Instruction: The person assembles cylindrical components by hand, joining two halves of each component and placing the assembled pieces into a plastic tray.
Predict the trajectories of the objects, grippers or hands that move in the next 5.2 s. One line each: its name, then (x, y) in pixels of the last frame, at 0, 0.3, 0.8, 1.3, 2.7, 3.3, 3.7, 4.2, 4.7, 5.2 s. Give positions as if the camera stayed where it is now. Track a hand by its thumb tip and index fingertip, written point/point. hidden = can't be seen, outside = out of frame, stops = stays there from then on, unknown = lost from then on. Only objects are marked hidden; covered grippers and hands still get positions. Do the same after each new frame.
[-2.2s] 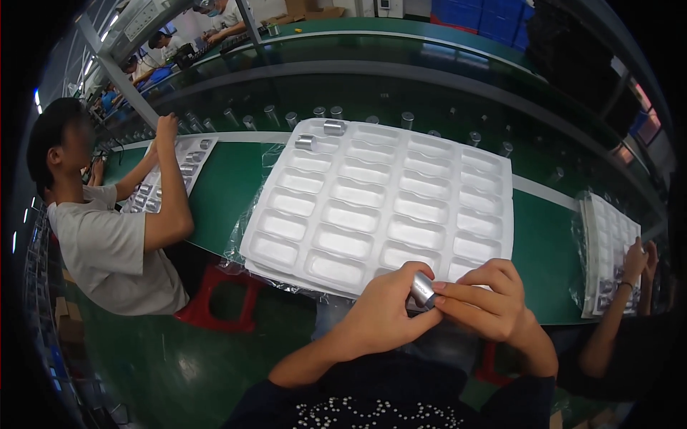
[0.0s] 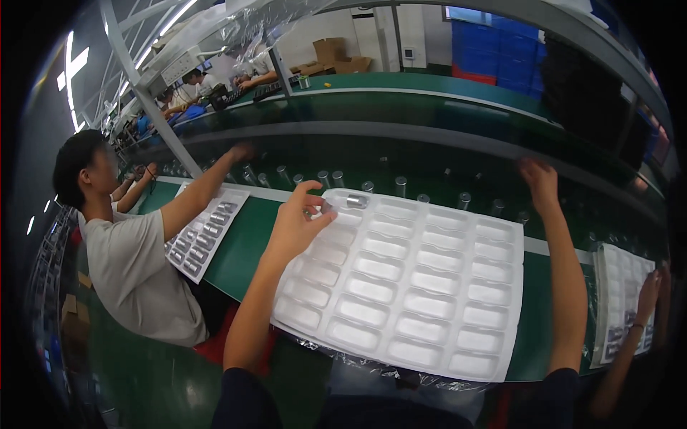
silver cylindrical shell: (321, 209) (387, 307) (425, 325) (416, 332) (428, 342) (519, 200) (498, 211) stops
silver cylindrical shell: (357, 201) (357, 201) (357, 201) (357, 201) (357, 201) (355, 201) (354, 202) (354, 229) (419, 331) (422, 355)
dark and chrome insert: hidden (523, 235) (461, 303) (454, 324) hidden hidden hidden hidden (482, 293) (454, 355)
left hand: (333, 216)/(327, 202) (391, 317)/(398, 290) (420, 331)/(423, 302) (410, 333)/(420, 306) (445, 353)/(445, 324) (363, 210)/(371, 184) (356, 206)/(362, 193) (349, 218)/(353, 205) (413, 343)/(419, 309) (417, 370)/(418, 334)
right hand: (526, 165)/(523, 160) (535, 225)/(512, 214) (478, 302)/(463, 285) (454, 338)/(459, 310) (441, 356)/(445, 340) (515, 199)/(518, 185) (511, 186)/(506, 176) (507, 175)/(504, 166) (497, 282)/(472, 273) (452, 368)/(455, 342)

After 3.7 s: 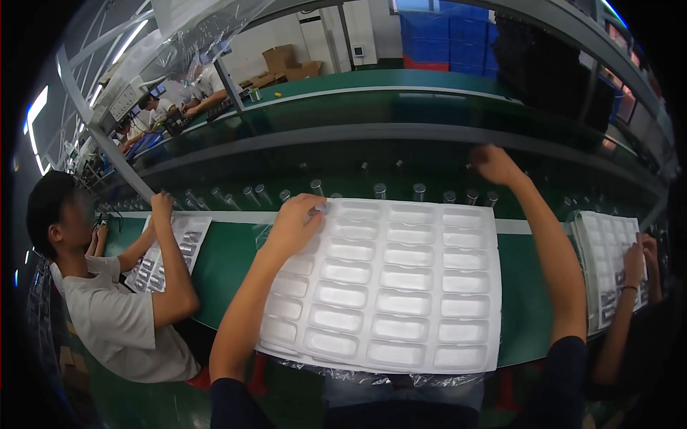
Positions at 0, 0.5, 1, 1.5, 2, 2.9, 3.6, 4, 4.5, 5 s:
silver cylindrical shell: (317, 211) (319, 241) (400, 337) (407, 361) (413, 362) (419, 366) (424, 368) (424, 363) (411, 355) (520, 196)
dark and chrome insert: hidden hidden (461, 288) (442, 356) (433, 362) (433, 369) (438, 370) hidden hidden hidden
left hand: (320, 215)/(324, 201) (311, 231)/(314, 216) (397, 350)/(398, 314) (406, 375)/(400, 341) (411, 374)/(406, 346) (404, 359)/(415, 344) (408, 361)/(419, 347) (431, 374)/(434, 341) (425, 369)/(422, 336) (274, 303)/(245, 285)
right hand: (479, 170)/(472, 161) (473, 160)/(469, 151) (476, 274)/(448, 268) (441, 369)/(440, 343) (431, 376)/(431, 349) (431, 383)/(438, 365) (440, 382)/(444, 362) (434, 381)/(438, 367) (428, 367)/(422, 355) (514, 200)/(520, 187)

